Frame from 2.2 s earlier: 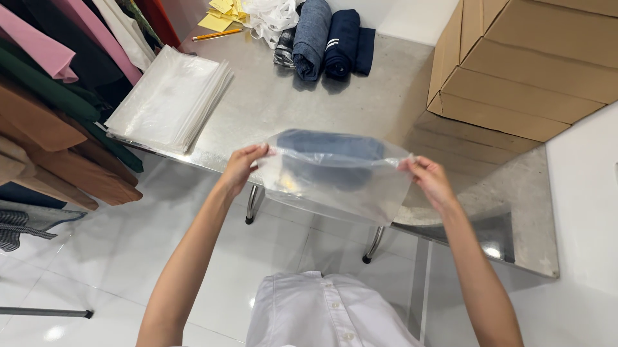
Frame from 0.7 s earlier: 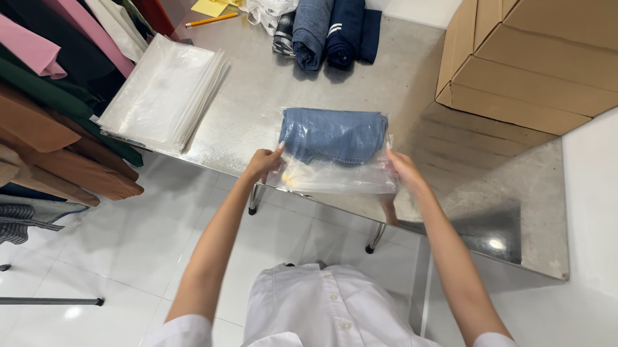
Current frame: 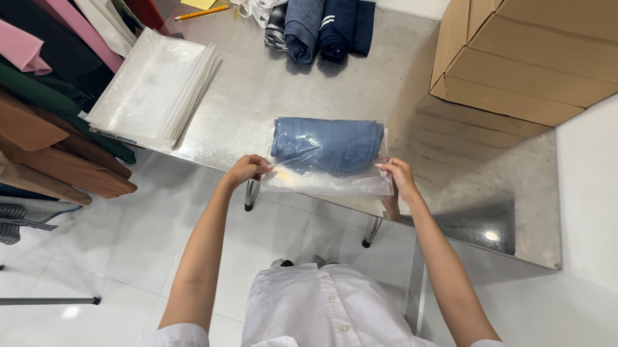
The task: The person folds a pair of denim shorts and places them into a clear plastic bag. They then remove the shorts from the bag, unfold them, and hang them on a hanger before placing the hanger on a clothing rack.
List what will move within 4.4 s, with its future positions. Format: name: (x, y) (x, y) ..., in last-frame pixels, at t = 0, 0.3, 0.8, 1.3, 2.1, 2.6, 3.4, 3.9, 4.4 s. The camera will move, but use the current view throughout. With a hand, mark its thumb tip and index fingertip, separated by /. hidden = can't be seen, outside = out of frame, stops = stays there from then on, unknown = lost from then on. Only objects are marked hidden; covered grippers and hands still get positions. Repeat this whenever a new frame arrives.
blue denim shorts: (326, 146) (326, 142) (328, 144) (329, 150) (329, 150) (323, 144) (299, 109) (280, 78) (269, 71)
clear plastic bag: (326, 157) (326, 154) (327, 156) (328, 161) (331, 162) (322, 156) (299, 119) (282, 89) (274, 84)
left hand: (273, 171)/(270, 173) (272, 150)/(265, 132) (329, 162)/(330, 136) (311, 188)/(323, 176) (273, 185)/(277, 181) (274, 162)/(260, 156) (254, 129)/(250, 116) (238, 98)/(233, 85) (231, 79)/(219, 66)
right hand: (379, 168)/(384, 171) (385, 163)/(403, 146) (326, 153)/(327, 133) (340, 190)/(331, 175) (387, 194)/(383, 191) (372, 161)/(390, 153) (345, 126)/(343, 112) (323, 93)/(323, 83) (324, 96)/(329, 89)

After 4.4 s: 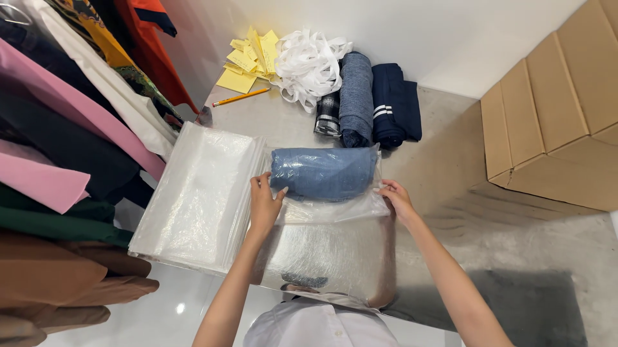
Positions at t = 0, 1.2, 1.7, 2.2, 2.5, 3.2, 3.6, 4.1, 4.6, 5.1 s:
blue denim shorts: (323, 173) (327, 173) (327, 173) (327, 173) (344, 186) (355, 188) stops
clear plastic bag: (326, 184) (330, 181) (326, 183) (331, 188) (349, 193) (356, 174) (356, 181) (358, 187) stops
left hand: (285, 190)/(270, 174) (298, 203)/(284, 181) (298, 205)/(274, 183) (277, 206)/(274, 203) (287, 187)/(287, 196) (296, 185)/(285, 181) (309, 186)/(304, 181) (340, 198)/(340, 194) (348, 205)/(344, 190) (350, 193)/(348, 186)
right hand: (377, 192)/(380, 182) (388, 187)/(391, 180) (375, 197)/(381, 195) (382, 220)/(384, 226) (425, 202)/(422, 205) (409, 203)/(432, 182) (347, 206)/(350, 204) (349, 214)/(349, 212) (351, 215)/(350, 211) (392, 184)/(394, 183)

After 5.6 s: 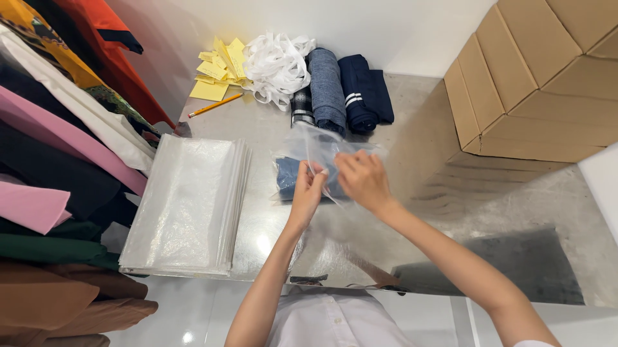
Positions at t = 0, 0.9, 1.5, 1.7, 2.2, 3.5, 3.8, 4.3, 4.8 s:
blue denim shorts: (330, 175) (330, 175) (338, 179) (345, 180) (350, 193) (418, 197) (449, 197) (490, 215) (469, 221)
clear plastic bag: (332, 164) (332, 177) (345, 176) (358, 176) (366, 198) (432, 204) (399, 191) (313, 206) (333, 200)
left hand: (324, 173)/(321, 171) (344, 205)/(335, 205) (309, 187)/(308, 188) (279, 172)/(299, 176) (302, 183)/(294, 182) (357, 166)/(358, 179) (308, 167)/(311, 178) (252, 195)/(247, 203) (309, 212)/(293, 199)
right hand: (342, 169)/(335, 160) (324, 160)/(332, 141) (331, 159)/(327, 147) (342, 165)/(330, 152) (343, 198)/(337, 178) (421, 193)/(420, 198) (466, 195)/(455, 197) (492, 199)/(495, 199) (422, 208)/(440, 186)

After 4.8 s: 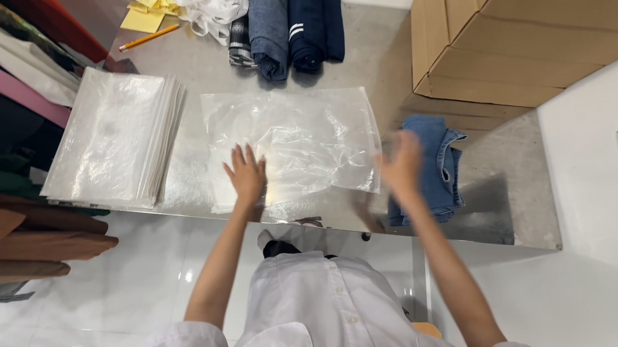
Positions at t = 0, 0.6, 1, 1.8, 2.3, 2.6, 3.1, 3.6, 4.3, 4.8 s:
clear plastic bag: (293, 149) (297, 150) (297, 148) (282, 142) (282, 142) (282, 142) (282, 142) (281, 142) (301, 146) (308, 147)
left hand: (263, 160)/(249, 147) (253, 169)/(247, 155) (222, 192)/(220, 199) (217, 160)/(210, 157) (229, 161)/(217, 151) (267, 147)/(258, 131) (247, 144)/(229, 111) (225, 154)/(198, 141) (335, 149)/(330, 153) (284, 149)/(274, 131)
right hand: (375, 157)/(395, 134) (335, 176)/(329, 168) (369, 173)/(391, 168) (324, 164)/(332, 144) (338, 143)/(346, 129) (271, 150)/(262, 135) (322, 109)/(328, 95) (271, 146)/(276, 128) (350, 148)/(341, 156) (328, 158)/(336, 161)

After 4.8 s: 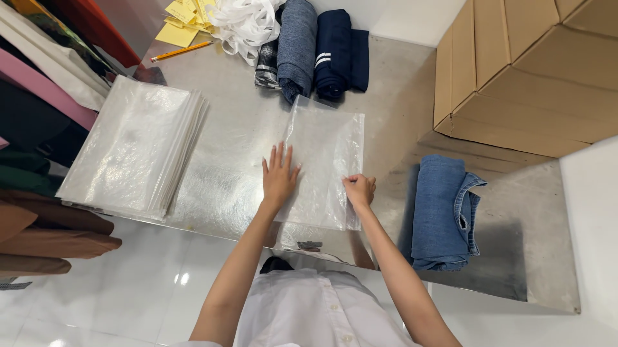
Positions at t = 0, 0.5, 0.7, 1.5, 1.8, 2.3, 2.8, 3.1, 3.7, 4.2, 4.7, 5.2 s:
blue denim shorts: (443, 212) (443, 212) (443, 212) (443, 212) (443, 212) (443, 212) (443, 212) (443, 212) (443, 212) (443, 212) (444, 213) (324, 231)
clear plastic bag: (323, 166) (321, 168) (323, 168) (320, 168) (313, 168) (281, 182) (135, 135) (132, 148) (124, 148) stops
left hand: (299, 166)/(291, 147) (312, 180)/(305, 164) (316, 175)/(309, 161) (294, 164)/(284, 148) (282, 178)/(275, 177) (250, 181)/(249, 177) (87, 149)/(85, 145) (102, 153)/(90, 136) (142, 141)/(142, 126) (236, 147)/(246, 141) (314, 191)/(321, 188) (316, 220)/(291, 213)
right hand: (340, 178)/(348, 181) (357, 180)/(362, 182) (349, 178)/(360, 166) (352, 180)/(365, 168) (346, 176)/(354, 180) (309, 183)/(313, 180) (196, 150)/(200, 150) (178, 157)/(191, 161) (242, 168)/(249, 153) (396, 222)/(437, 212) (416, 215)/(463, 199) (323, 230)/(343, 207)

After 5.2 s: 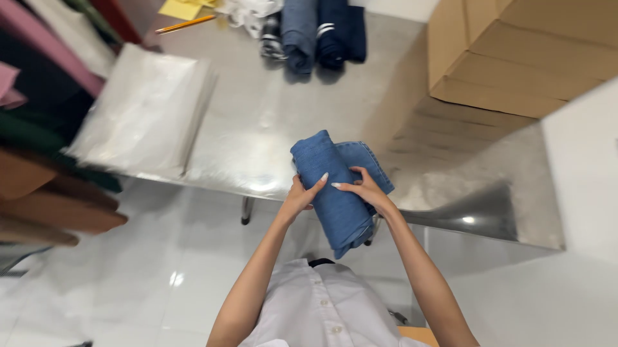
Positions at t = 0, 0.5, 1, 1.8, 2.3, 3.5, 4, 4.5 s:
blue denim shorts: (335, 191) (260, 217) (193, 283) (103, 319) (102, 344) (93, 317) (58, 345) (65, 314)
left hand: (330, 174)/(303, 176) (235, 196)/(237, 190) (101, 271)/(163, 237) outside/(48, 299) outside/(76, 301) (71, 313)/(98, 289) outside/(64, 302) (17, 320)/(70, 281)
right hand: (336, 185)/(351, 169) (275, 199)/(275, 190) (187, 243)/(207, 236) (135, 289)/(121, 279) (104, 308)/(116, 267) outside/(113, 300) (106, 332)/outside outside/(108, 291)

